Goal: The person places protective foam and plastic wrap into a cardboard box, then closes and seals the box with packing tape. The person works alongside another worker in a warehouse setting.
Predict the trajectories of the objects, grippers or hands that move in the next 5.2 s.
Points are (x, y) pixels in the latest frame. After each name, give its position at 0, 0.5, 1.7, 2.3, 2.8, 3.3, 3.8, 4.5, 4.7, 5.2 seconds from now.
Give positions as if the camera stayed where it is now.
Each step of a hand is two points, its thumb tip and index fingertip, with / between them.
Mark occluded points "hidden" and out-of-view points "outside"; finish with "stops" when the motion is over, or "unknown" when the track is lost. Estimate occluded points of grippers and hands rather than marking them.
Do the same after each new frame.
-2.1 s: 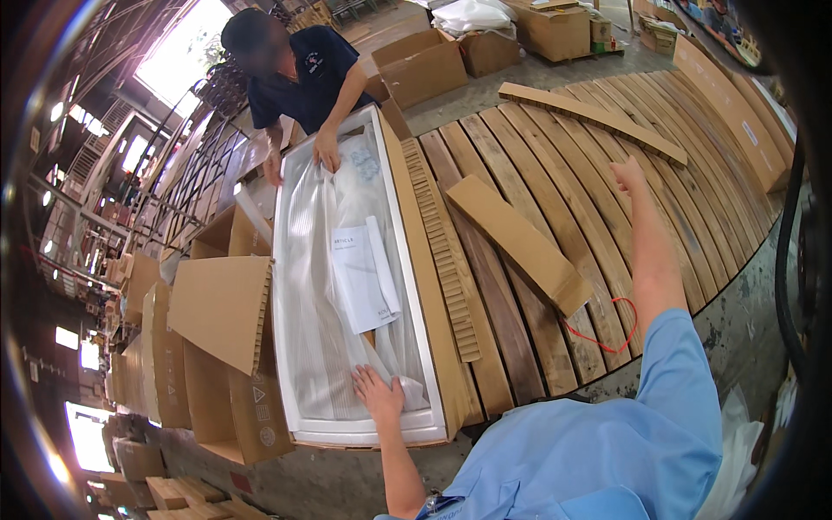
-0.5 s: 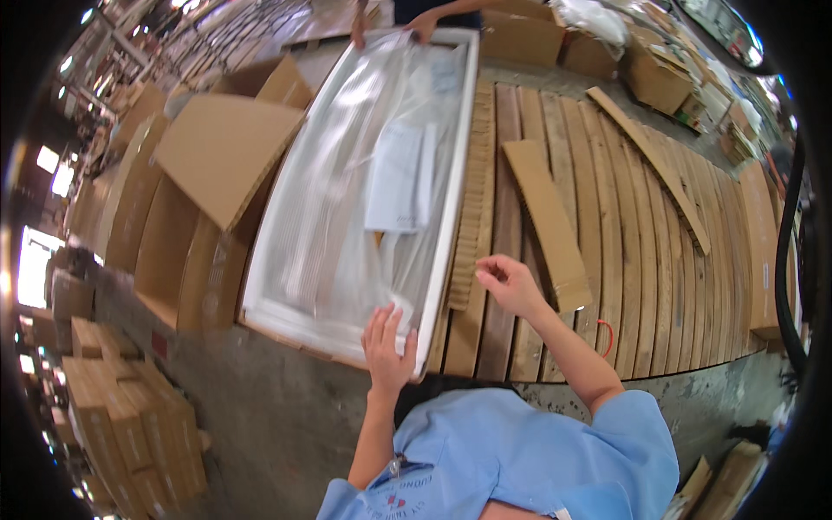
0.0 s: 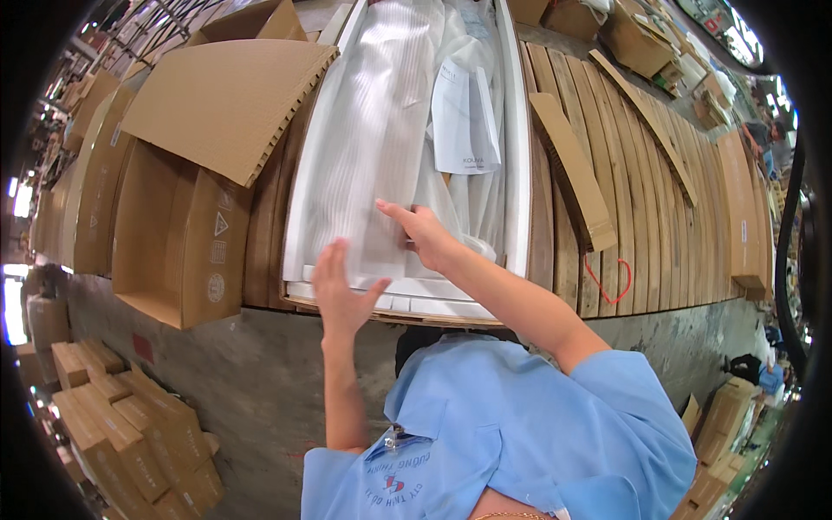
long panel wrapped in white foam sheet: (373, 136) (474, 113) (570, 168) stops
long honeycomb cardboard strip: (649, 122) (649, 122) (649, 122) (649, 122) (649, 122) (649, 122) (649, 122) (342, 110) (332, 131) (333, 127)
left hand: (380, 278)/(346, 243) (396, 269)/(368, 238) (339, 178)/(327, 178) (420, 294)/(422, 283) (302, 290)/(281, 279) (284, 251)/(275, 242) (294, 243)/(274, 230) (344, 214)/(323, 178) (343, 223)/(324, 186) (374, 193)/(352, 164)
right hand: (380, 214)/(388, 218) (562, 134)/(545, 139) (560, 317)/(560, 315) (529, 286)/(527, 279) (503, 252)/(526, 226) (509, 252)/(532, 227) (508, 256)/(530, 232) (499, 265)/(521, 241) (498, 264)/(519, 240) (518, 242)/(537, 213)

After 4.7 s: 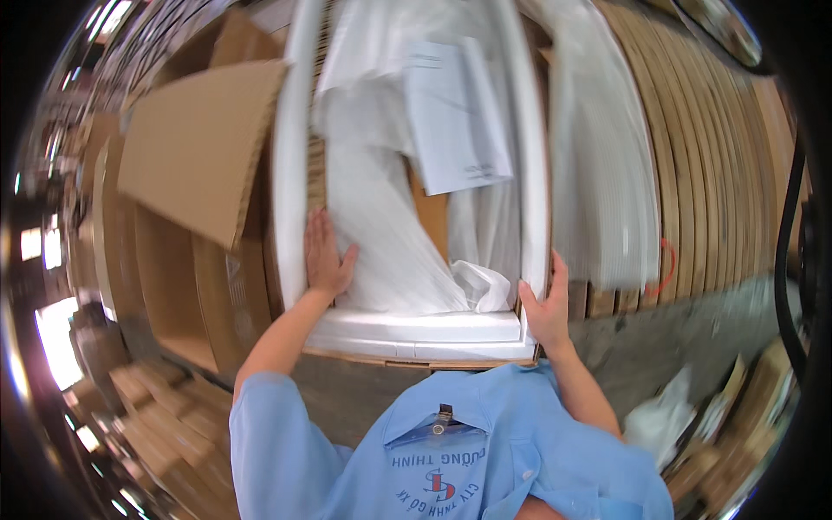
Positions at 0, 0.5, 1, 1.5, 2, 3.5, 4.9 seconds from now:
long panel wrapped in white foam sheet: (601, 143) (601, 143) (601, 143) (601, 143) (601, 143) (359, 135) (304, 168)
long honeycomb cardboard strip: (317, 149) (324, 135) (317, 142) (306, 141) (295, 206) (295, 206) hidden
left hand: (352, 247)/(323, 213) (378, 212)/(349, 181) (369, 226)/(334, 190) (352, 215)/(325, 187) (516, 354)/(518, 337) (314, 305)/(313, 278) (332, 260)/(319, 226)
right hand: (525, 283)/(550, 251) (547, 256)/(569, 219) (535, 267)/(557, 232) (506, 268)/(531, 235) (614, 301)/(618, 299) (412, 230)/(429, 237) (363, 314)/(381, 311)

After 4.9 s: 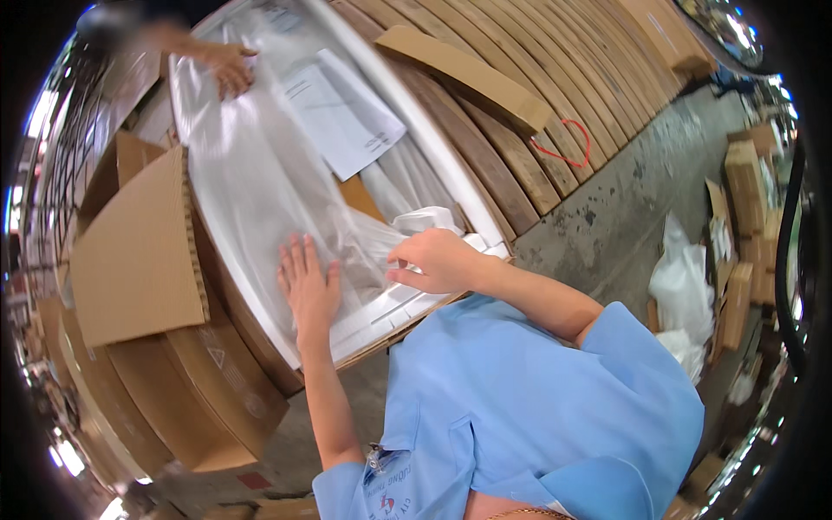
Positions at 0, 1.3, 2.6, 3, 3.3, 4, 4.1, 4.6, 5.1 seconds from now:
long panel wrapped in white foam sheet: (266, 188) (261, 159) stops
white paper instruction manual: (341, 113) (341, 113) (341, 113) (341, 113) (344, 66) (346, 35) (380, 50) (331, 158) (333, 155)
honeycomb cardboard block with red packet: (465, 75) (465, 75) (526, 98) (568, 89) (552, 102) (519, 82) (512, 73) (452, 84) (469, 89)
red ribbon: (572, 147) (572, 147) (587, 270) (542, 249) (506, 234) (506, 238) (506, 237) (506, 240) (512, 242)
left hand: (333, 256)/(305, 232) (364, 225)/(344, 202) (570, 176)/(541, 161) (579, 146)/(557, 122) (356, 72)/(348, 85) (320, 67)/(288, 50) (324, 101)/(308, 73) (240, 209)/(215, 204) (360, 160)/(335, 142)
right hand: (394, 272)/(407, 264) (479, 243)/(480, 239) (587, 197)/(554, 188) (609, 189)/(589, 156) (598, 192)/(575, 174) (591, 174)/(562, 155) (589, 167)/(562, 147) (573, 182)/(543, 148) (549, 182)/(531, 154)

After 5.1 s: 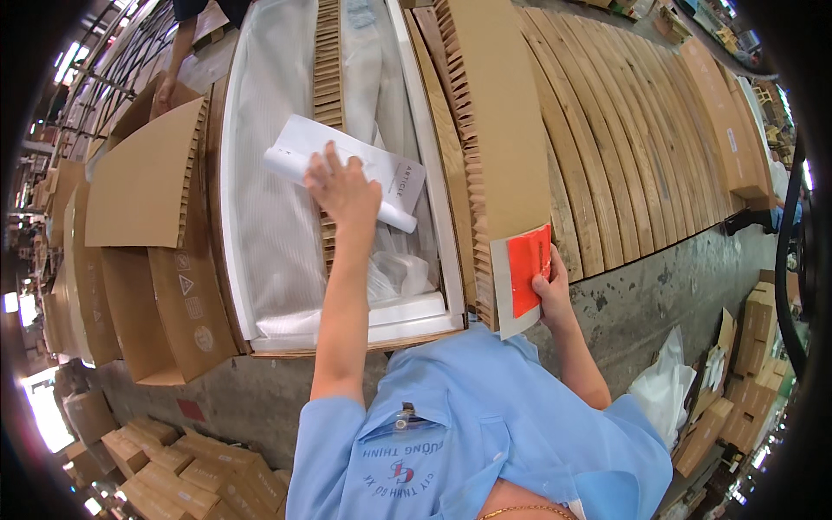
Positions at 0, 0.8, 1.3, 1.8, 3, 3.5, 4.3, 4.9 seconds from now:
white paper instruction manual: (348, 169) (356, 126) (346, 122) (363, 116) hidden hidden hidden hidden
honeycomb cardboard block with red packet: (501, 149) (442, 157) (342, 156) (371, 168) hidden hidden hidden hidden
red ribbon: (494, 316) (501, 325) hidden hidden (466, 336) (457, 320) (451, 327) (451, 327)
left hand: (368, 184)/(352, 159) (308, 120)/(302, 96) (328, 104)/(328, 89) (379, 134)/(363, 105) (424, 408)/(436, 390) (414, 405)/(415, 391) outside (105, 465)/(92, 451)
right hand: (531, 276)/(534, 238) (474, 260)/(487, 219) (398, 265)/(425, 217) (396, 236)/(422, 191) (465, 317)/(476, 315) (463, 313)/(456, 316) (382, 378)/(389, 370) (243, 396)/(243, 386)

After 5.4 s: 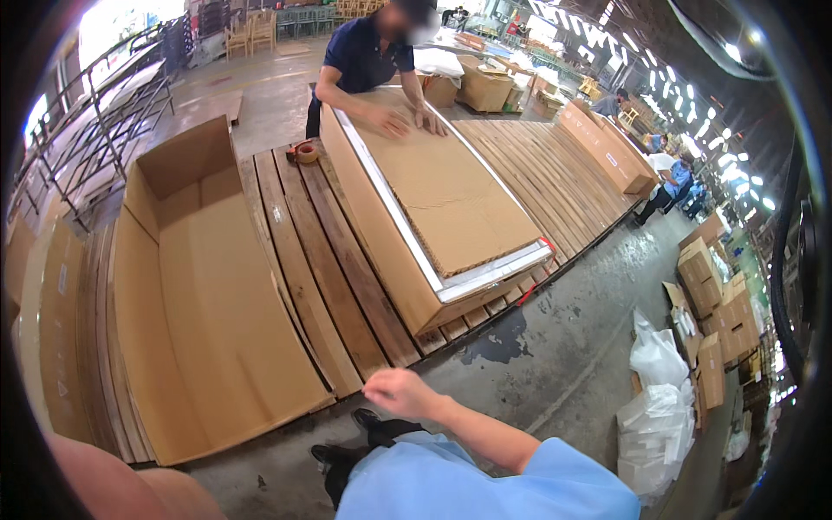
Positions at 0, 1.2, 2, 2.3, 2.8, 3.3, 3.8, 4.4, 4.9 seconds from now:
orange tape dispenser: hidden (150, 423) (349, 397) (517, 310) (459, 227) (355, 243) (459, 181) (551, 181) (540, 218)
left hand: (168, 489)/(127, 422) (177, 432)/(166, 424) (346, 450)/(344, 444) (498, 365)/(504, 347) (442, 272)/(408, 271) (441, 269)/(412, 268) (426, 276)/(394, 270) (526, 240)/(504, 217) (572, 274)/(564, 270)
right hand: (373, 396)/(372, 392) (335, 358)/(339, 347) (373, 425)/(362, 384) (501, 333)/(490, 321) (484, 230)/(465, 235) (360, 252)/(359, 250) (461, 188)/(450, 194) (545, 208)/(537, 210) (535, 225)/(528, 226)

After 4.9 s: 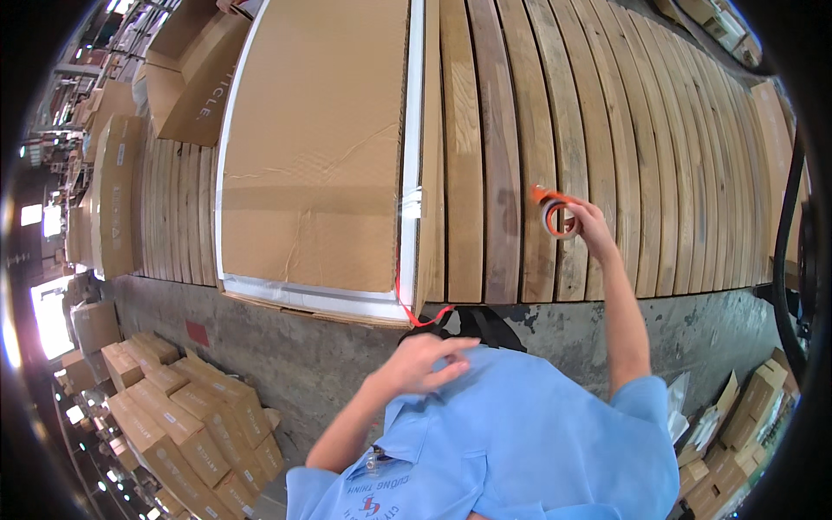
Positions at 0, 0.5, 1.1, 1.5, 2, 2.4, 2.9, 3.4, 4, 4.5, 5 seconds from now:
orange tape dispenser: (556, 212) (549, 232) (529, 237) stops
large printed cardboard box lid: (195, 71) (195, 71) (195, 71) (195, 71) (171, 126) (261, 143) (289, 134) (295, 155) (290, 166) (282, 144) (286, 125)
left hand: (464, 363)/(472, 341) (362, 381)/(359, 374) (329, 326)/(333, 318) (312, 349)/(322, 349) (263, 324)/(271, 324) (216, 276)/(231, 261) (221, 248)/(234, 235) (205, 259)/(221, 246) (190, 267)/(208, 253) (147, 218)/(160, 195) (204, 113)/(189, 117)
right hand: (568, 208)/(563, 198) (561, 236)/(560, 233) (363, 367)/(362, 356) (249, 372)/(244, 357) (123, 214)/(134, 208) (209, 256)/(224, 243) (387, 232)/(367, 235) (405, 234)/(390, 248) (426, 249)/(406, 259) (422, 184)/(439, 168) (369, 23)/(413, 11)

